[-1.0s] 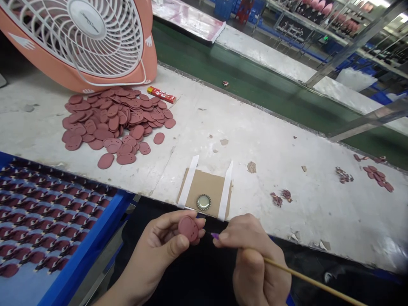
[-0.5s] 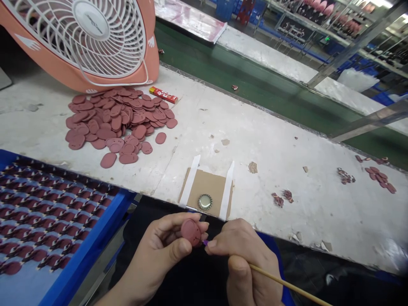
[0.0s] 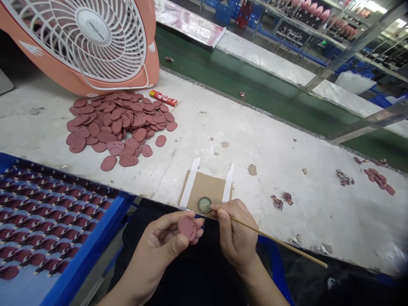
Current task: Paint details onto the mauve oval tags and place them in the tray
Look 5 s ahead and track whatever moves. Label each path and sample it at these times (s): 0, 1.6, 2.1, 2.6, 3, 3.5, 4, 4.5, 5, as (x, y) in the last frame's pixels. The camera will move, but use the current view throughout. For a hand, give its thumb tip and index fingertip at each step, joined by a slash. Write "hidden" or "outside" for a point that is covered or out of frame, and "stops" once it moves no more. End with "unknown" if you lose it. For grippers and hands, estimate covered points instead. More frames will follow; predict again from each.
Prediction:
wooden applicator stick with purple tip: (268, 237) hidden (297, 96) (333, 257) outside outside outside (262, 303) (263, 297)
mauve oval tag: (187, 228) hidden hidden hidden (201, 271) (201, 260) (198, 259) (195, 256) (197, 252)
small maroon and white figurine: (242, 94) (268, 97) (273, 89) (259, 217) (221, 273) (213, 264) (208, 262) (205, 258) (206, 254)
right hand: (223, 213)/(213, 210) (271, 91)/(276, 94) (271, 87)/(272, 90) (263, 219)/(246, 204) (225, 282)/(217, 271) (217, 267)/(209, 260) (216, 266)/(204, 265) (213, 261)/(202, 261) (214, 259)/(206, 261)

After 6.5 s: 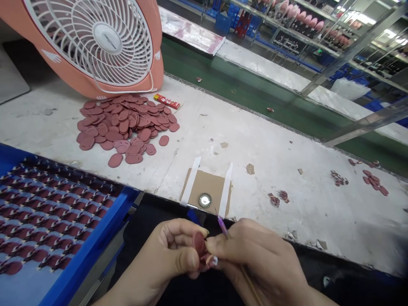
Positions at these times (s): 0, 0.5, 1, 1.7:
wooden applicator stick with purple tip: (251, 285) (247, 286) (245, 287) (215, 238)
mauve oval tag: (200, 247) (196, 271) (195, 267) (173, 240)
small maroon and white figurine: (210, 261) (205, 282) (206, 287) (180, 267)
left hand: (209, 255)/(206, 240) (209, 288)/(199, 255) (211, 290)/(201, 253) (181, 261)/(182, 227)

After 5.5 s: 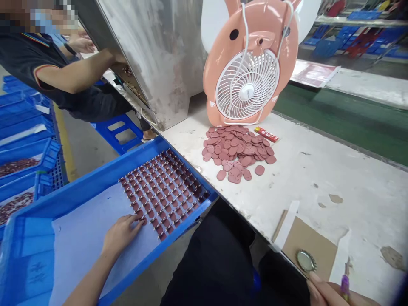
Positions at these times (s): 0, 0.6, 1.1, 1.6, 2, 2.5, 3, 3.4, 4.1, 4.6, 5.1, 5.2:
mauve oval tag: (221, 175) (242, 207) (273, 255) (319, 294) (284, 260) (299, 269) (306, 279) (290, 263) (294, 265) (289, 261) stops
left hand: (144, 220)/(141, 219) (225, 207)/(224, 179) (277, 245)/(271, 220) outside/(343, 292) (299, 258)/(300, 253) (313, 270)/(310, 258) (320, 283)/(317, 268) (301, 265)/(302, 254) (306, 267)/(305, 255) (301, 263)/(298, 252) (301, 262)/(300, 252) (304, 264)/(303, 253)

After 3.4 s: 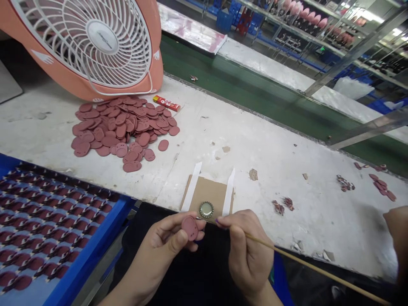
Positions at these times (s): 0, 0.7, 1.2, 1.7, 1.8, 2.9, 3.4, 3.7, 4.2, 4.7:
wooden applicator stick with purple tip: (296, 259) (292, 273) (296, 266) (294, 250) (295, 262) hidden hidden hidden outside outside
mauve oval tag: (189, 228) (190, 229) (189, 227) (190, 226) (190, 227) hidden hidden hidden (200, 240) (203, 241)
small maroon and white figurine: (194, 78) (194, 78) (194, 78) (194, 78) (194, 78) (243, 93) (250, 94) (286, 132) (231, 261) (219, 253)
right hand: (234, 230)/(220, 224) (233, 249)/(213, 246) (238, 239)/(218, 234) (234, 227)/(218, 224) (234, 238)/(215, 235) (248, 86)/(252, 88) (251, 81)/(251, 85) (284, 123)/(273, 128) (236, 272)/(235, 260) (221, 268)/(222, 258)

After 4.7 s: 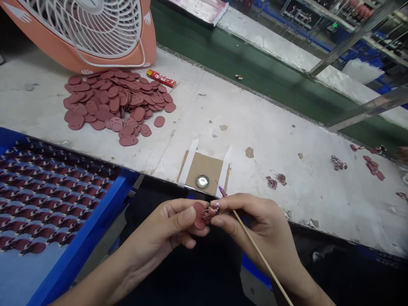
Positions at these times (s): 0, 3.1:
wooden applicator stick with purple tip: (258, 251) (225, 212)
mauve oval tag: (200, 215) (175, 217)
small maroon and white figurine: (211, 211) (184, 233)
left hand: (200, 207)/(210, 211) (184, 231)/(189, 205)
right hand: (212, 220)/(212, 211) (205, 239)/(200, 210)

